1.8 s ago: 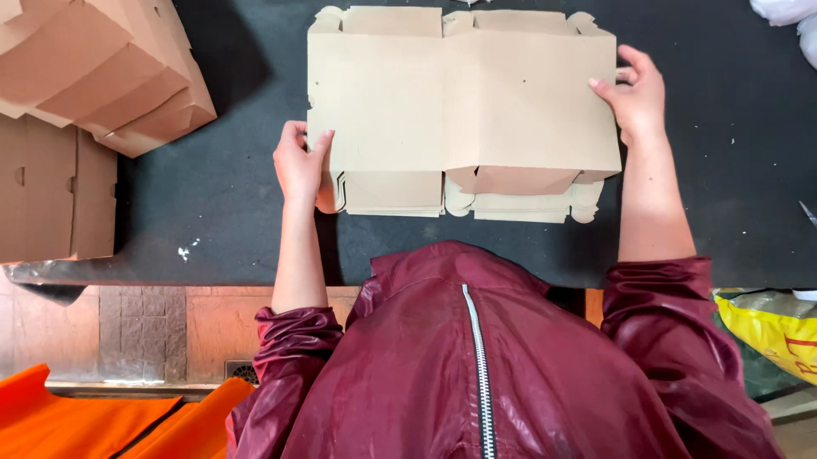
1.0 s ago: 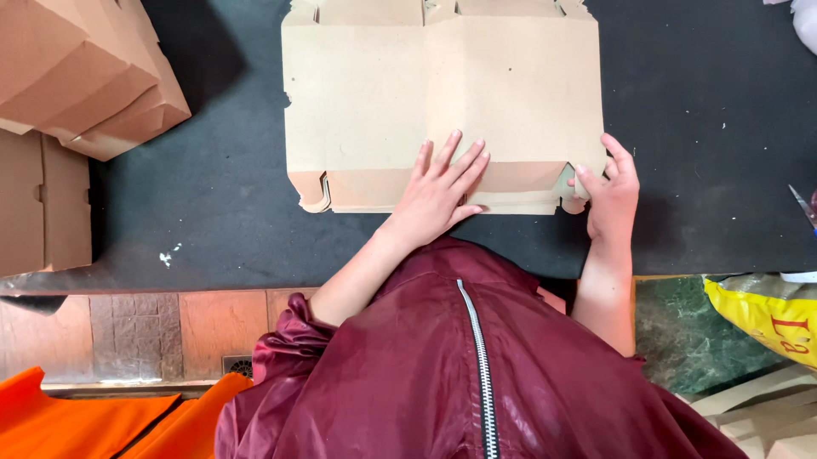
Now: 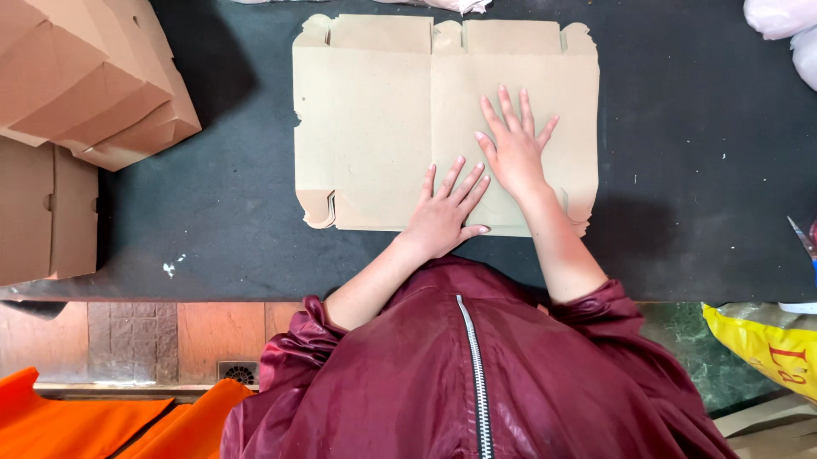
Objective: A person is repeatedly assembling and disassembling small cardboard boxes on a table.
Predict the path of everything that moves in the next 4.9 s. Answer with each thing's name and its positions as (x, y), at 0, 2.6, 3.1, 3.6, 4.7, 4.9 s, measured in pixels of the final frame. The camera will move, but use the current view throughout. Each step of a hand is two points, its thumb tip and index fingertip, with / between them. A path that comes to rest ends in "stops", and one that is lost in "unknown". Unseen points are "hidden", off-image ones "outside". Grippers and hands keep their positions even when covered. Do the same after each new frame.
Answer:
flattened brown cardboard box: (446, 124) (564, 137) stops
brown cardboard clamshell box: (32, 48) (42, 69) (412, 104) (434, 121) (450, 140) (450, 140)
left hand: (488, 230)/(489, 178) outside (393, 178)/(336, 137) (448, 224)/(444, 198) (401, 207)/(337, 153) (392, 209)/(342, 150)
right hand: (478, 133)/(481, 100) (624, 196)/(635, 172) (459, 217)/(474, 159) (451, 198)/(457, 122) (465, 204)/(526, 119) (480, 194)/(537, 122)

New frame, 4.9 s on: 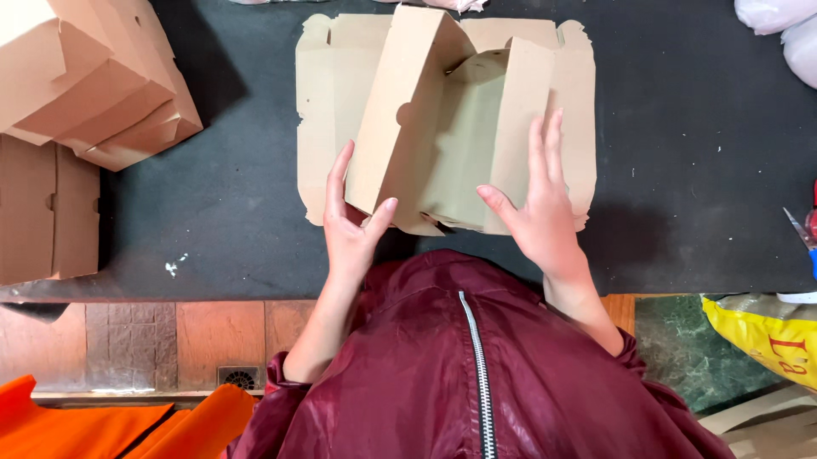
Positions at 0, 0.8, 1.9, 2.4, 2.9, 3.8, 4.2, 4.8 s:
brown cardboard clamshell box: (449, 125) (402, 114) (405, 113) (405, 112) (403, 112) (405, 110) (397, 114) (398, 121)
left hand: (392, 199)/(342, 142) (314, 182)/(254, 165) (480, 197)/(478, 196) (478, 189)/(471, 191) (466, 207)/(474, 193) (414, 197)/(431, 189) (405, 205)/(405, 189) (460, 240)/(458, 226)
right hand: (478, 184)/(534, 112) (504, 164)/(523, 120) (498, 196)/(498, 196) (502, 196)/(508, 196) (482, 196)/(465, 180) (450, 188)/(454, 175) (456, 188)/(459, 179) (507, 150)/(520, 121)

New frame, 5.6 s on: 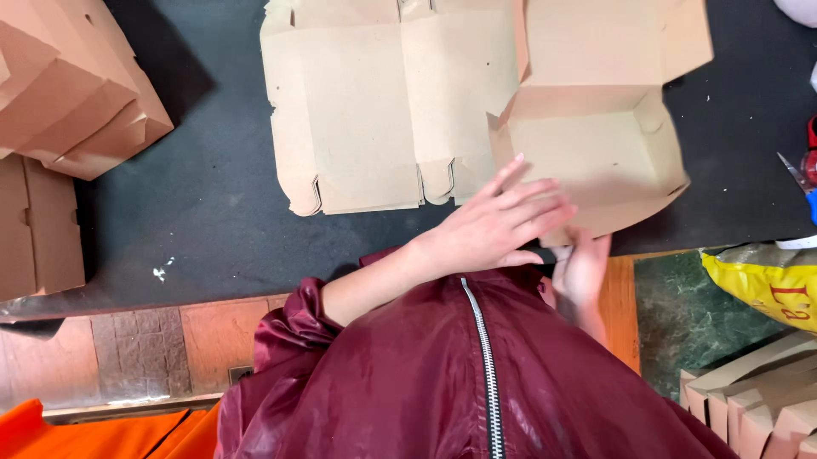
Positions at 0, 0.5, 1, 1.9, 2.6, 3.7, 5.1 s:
brown cardboard clamshell box: (594, 102) (537, 103) (496, 93) (496, 94) (499, 94) (497, 95) (487, 98)
left hand: (542, 252)/(563, 210) (416, 139)/(439, 120) (430, 200)/(418, 183) (409, 185)/(405, 187) (412, 182)/(412, 181) (399, 187)/(391, 191) (460, 175)/(454, 173)
right hand: (573, 217)/(598, 192) (525, 263)/(529, 211) (441, 185)/(440, 173) (428, 177)/(429, 168) (431, 176)/(431, 166) (433, 176)/(438, 169) (487, 178)/(483, 176)

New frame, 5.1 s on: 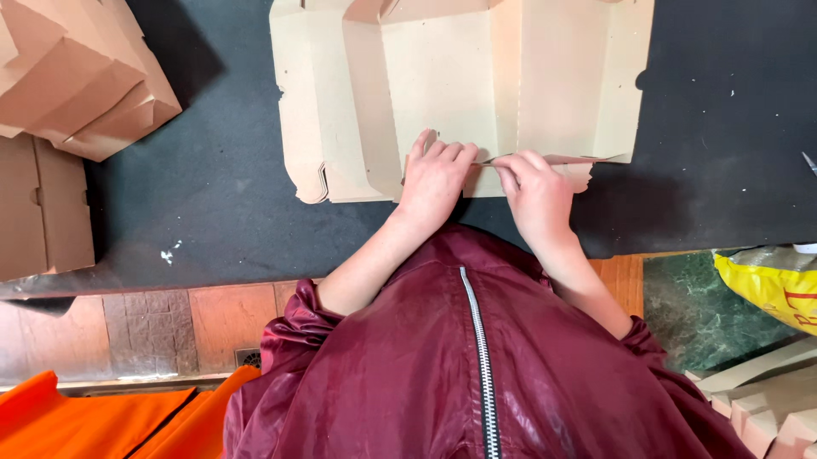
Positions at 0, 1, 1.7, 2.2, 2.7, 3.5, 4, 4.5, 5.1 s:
brown cardboard clamshell box: (500, 83) (424, 86) (413, 93) (407, 92) (408, 89) (602, 116) (595, 80) (522, 78) (519, 74)
left hand: (469, 163)/(463, 160) (353, 184)/(361, 178) (510, 171)/(513, 172) (499, 166)/(499, 170) (495, 165)/(493, 165) (574, 244)/(605, 184) (540, 193)/(542, 191) (379, 108)/(399, 91) (439, 174)/(437, 173)
right hand: (497, 166)/(494, 164) (458, 187)/(443, 182) (533, 175)/(538, 173) (525, 167)/(529, 167) (554, 166)/(552, 172) (699, 222)/(696, 192) (551, 225)/(531, 198) (476, 203)/(471, 166) (460, 161)/(464, 147)

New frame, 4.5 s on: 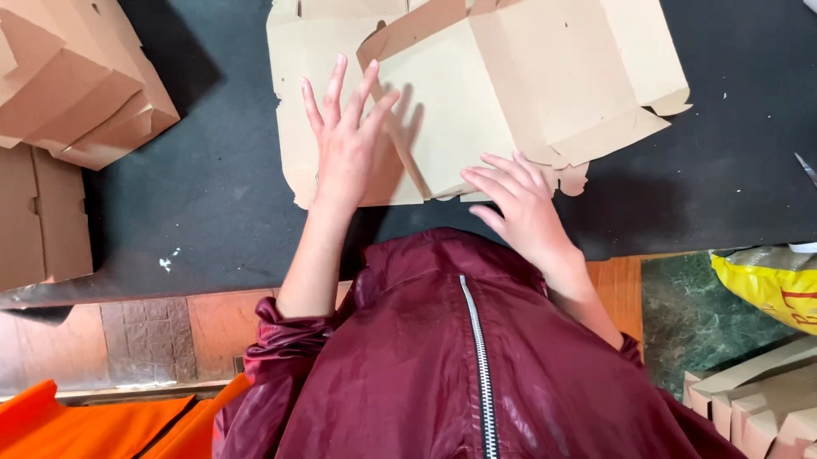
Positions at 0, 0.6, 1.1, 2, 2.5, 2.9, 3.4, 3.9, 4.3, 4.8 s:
brown cardboard clamshell box: (517, 87) (514, 82) (512, 88) (510, 90) (508, 104) (450, 69) (435, 83) (430, 94) stops
left hand: (377, 117)/(396, 101) (436, 182)/(435, 180) (409, 204)/(404, 187) (367, 114)/(379, 114) (306, 117)/(297, 97) (291, 91)/(279, 89) (303, 134)/(264, 108) (349, 152)/(314, 111) (476, 161)/(474, 116) (484, 97)/(480, 55)
right hand: (474, 210)/(468, 173) (457, 169)/(461, 154) (467, 190)/(466, 175) (648, 123)/(662, 81) (806, 68)/(794, 69) outside (582, 123)/(615, 85) (560, 123)/(590, 87) (534, 126)/(553, 97) (483, 92)/(509, 50)

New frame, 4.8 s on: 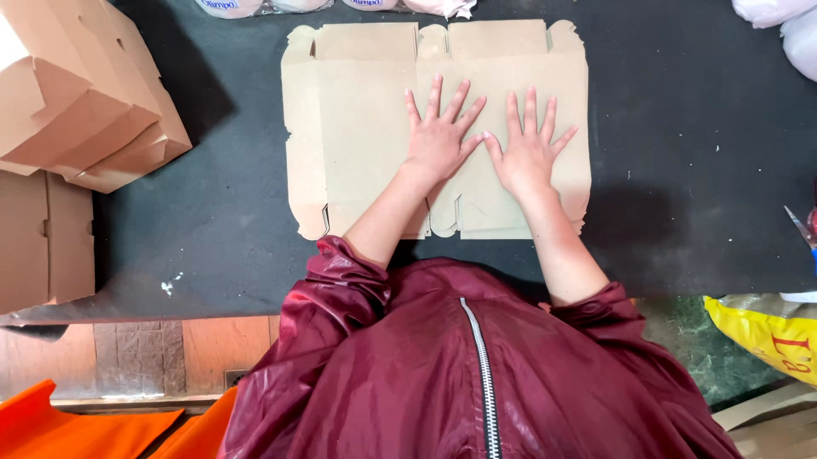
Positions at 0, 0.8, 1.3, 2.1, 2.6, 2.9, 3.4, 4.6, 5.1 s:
brown cardboard clamshell box: (32, 79) (32, 79) (32, 79) (259, 110) (378, 126) (385, 137) (397, 148) (392, 145) (380, 125)
left hand: (486, 135)/(485, 95) (406, 197)/(401, 160) (163, 134)/(46, 102) unknown
right hand: (486, 131)/(512, 92) (482, 197)/(511, 137) (570, 210)/(577, 177) (550, 219)/(545, 187) (433, 247)/(424, 196) (415, 238)/(405, 189) (414, 223)/(412, 150) (498, 205)/(519, 150) (484, 185)/(505, 137)

